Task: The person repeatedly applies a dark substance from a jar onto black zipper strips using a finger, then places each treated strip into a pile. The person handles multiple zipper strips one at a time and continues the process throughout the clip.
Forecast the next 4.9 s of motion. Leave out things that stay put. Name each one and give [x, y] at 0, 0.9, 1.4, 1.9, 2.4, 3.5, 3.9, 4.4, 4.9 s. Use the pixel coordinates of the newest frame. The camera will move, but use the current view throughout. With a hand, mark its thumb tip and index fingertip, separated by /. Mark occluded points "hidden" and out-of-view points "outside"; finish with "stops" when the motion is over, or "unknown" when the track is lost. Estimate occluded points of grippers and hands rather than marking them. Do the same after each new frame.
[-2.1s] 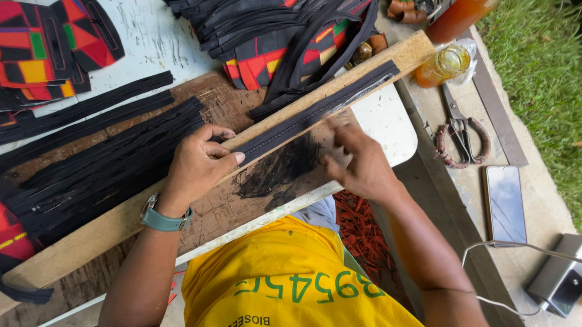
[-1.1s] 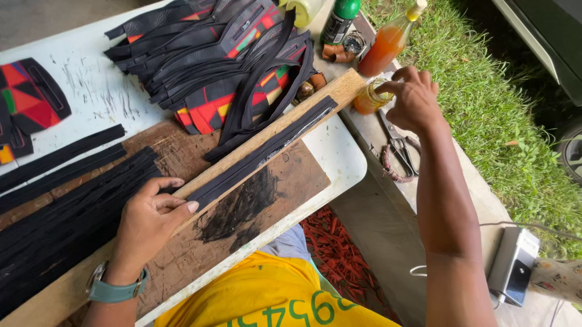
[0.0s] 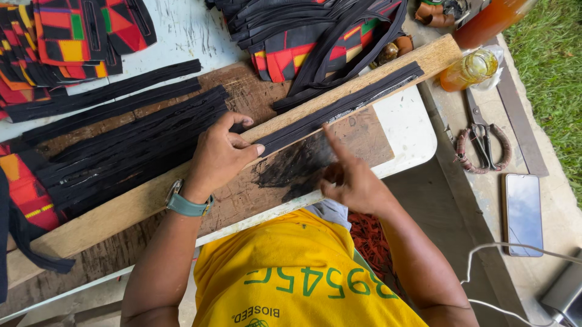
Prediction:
black zipper strip: [337, 109] [337, 110] [324, 109] outside [354, 95] [347, 102] [345, 103] stops
left hand: [261, 148]/[249, 122] [266, 146]/[253, 119] [284, 127]/[286, 98] [422, 51]/outside [281, 130]/[274, 80] [271, 139]/[261, 97] [271, 142]/[261, 101] [268, 141]/[258, 103] [264, 140]/[250, 104]
right hand: [323, 185]/[327, 125] [305, 174]/[291, 144] [304, 123]/[283, 36] outside [431, 68]/[481, 18] [525, 105]/[521, 78] [424, 137]/[430, 76] [403, 144]/[397, 82] [372, 152]/[372, 93]

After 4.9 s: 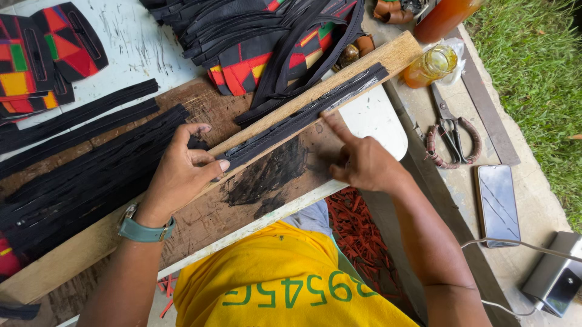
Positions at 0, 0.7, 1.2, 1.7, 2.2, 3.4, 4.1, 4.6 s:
black zipper strip: [302, 118] [302, 121] [296, 129] [297, 127] [301, 120] [294, 127] stops
right hand: [339, 167]/[333, 108] [303, 183]/[311, 120] [293, 183]/[293, 138] [452, 93]/[456, 76] [453, 88]/[454, 76] [259, 217]/[258, 154] [445, 96]/[453, 79] [429, 94]/[446, 75]

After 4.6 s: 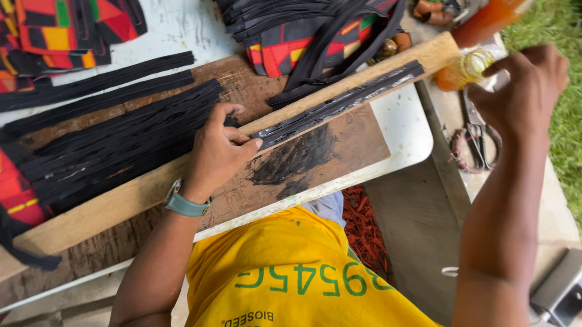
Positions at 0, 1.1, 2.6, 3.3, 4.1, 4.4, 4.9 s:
black zipper strip: hidden hidden hidden outside outside [332, 69] [320, 104]
left hand: [258, 142]/[241, 109] [262, 138]/[244, 109] [84, 77]/[51, 52] outside outside [295, 101]/[294, 82] [247, 139]/[244, 129]
right hand: [467, 89]/[487, 71] [286, 171]/[288, 132] [348, 144]/[380, 103] [418, 52]/[481, 3] outside [409, 33]/outside [398, 67]/[436, 28]

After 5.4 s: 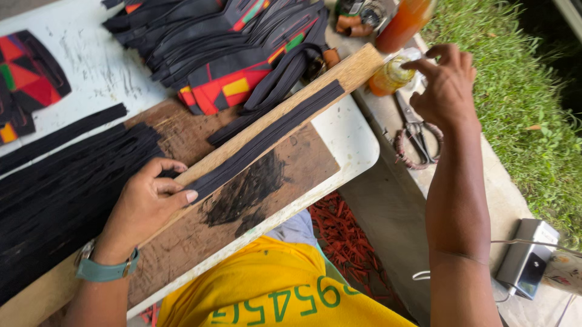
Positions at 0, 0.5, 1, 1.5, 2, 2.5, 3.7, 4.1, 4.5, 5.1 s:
left hand: [197, 192]/[186, 167] [200, 192]/[188, 171] [199, 194]/[187, 170] [194, 191]/[179, 170] [193, 194]/[178, 173] [191, 190]/[176, 167] [190, 190]/[169, 163] stops
right hand: [431, 101]/[411, 70] [436, 98]/[407, 76] [359, 161]/[350, 94] [332, 163]/[318, 104] [301, 156]/[305, 108] [403, 105]/[400, 67] [288, 198]/[279, 134] [273, 205]/[265, 151] [254, 215]/[240, 168] [226, 223]/[220, 182]

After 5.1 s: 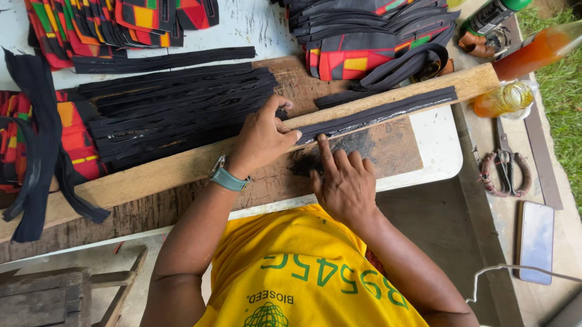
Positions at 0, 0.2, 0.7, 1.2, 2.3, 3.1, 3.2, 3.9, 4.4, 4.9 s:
black zipper strip: [375, 115] [376, 116] [529, 12] [432, 89] [397, 109] [397, 110] [401, 109] [391, 110] stops
left hand: [299, 134]/[288, 105] [304, 135]/[299, 101] [522, 81]/outside [348, 123]/[358, 64] [331, 124]/[335, 84] [336, 123]/[337, 84] [342, 124]/[344, 82] [319, 122]/[313, 86] [315, 122]/[307, 88] [315, 122]/[306, 89]
right hand: [308, 176]/[320, 138] [325, 157]/[328, 118] [503, 43]/outside [530, 59]/outside [562, 148]/[540, 122] [475, 166]/[488, 100] [454, 155]/[469, 97] [420, 161]/[431, 102] [421, 161]/[418, 109] [409, 147]/[405, 116]

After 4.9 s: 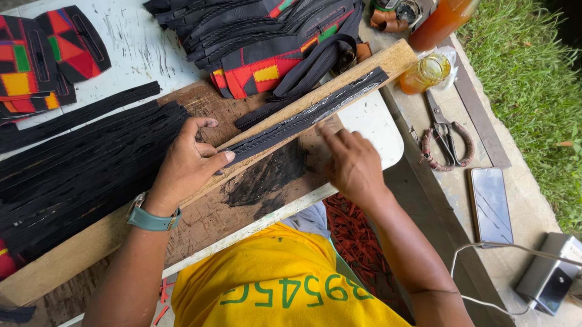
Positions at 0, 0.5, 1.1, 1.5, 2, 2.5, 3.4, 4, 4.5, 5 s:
left hand: [231, 153]/[212, 121] [231, 158]/[213, 124] [231, 166]/[214, 129] [232, 162]/[218, 127] [232, 160]/[221, 132] [227, 151]/[222, 125] [229, 156]/[221, 127] stops
right hand: [340, 150]/[326, 120] [325, 150]/[324, 121] [332, 153]/[335, 124] [437, 102]/[438, 78] [441, 101]/[443, 79] [323, 194]/[323, 121] [295, 191]/[301, 129] [258, 190]/[283, 132] [251, 199]/[261, 152] [276, 176]/[281, 139]

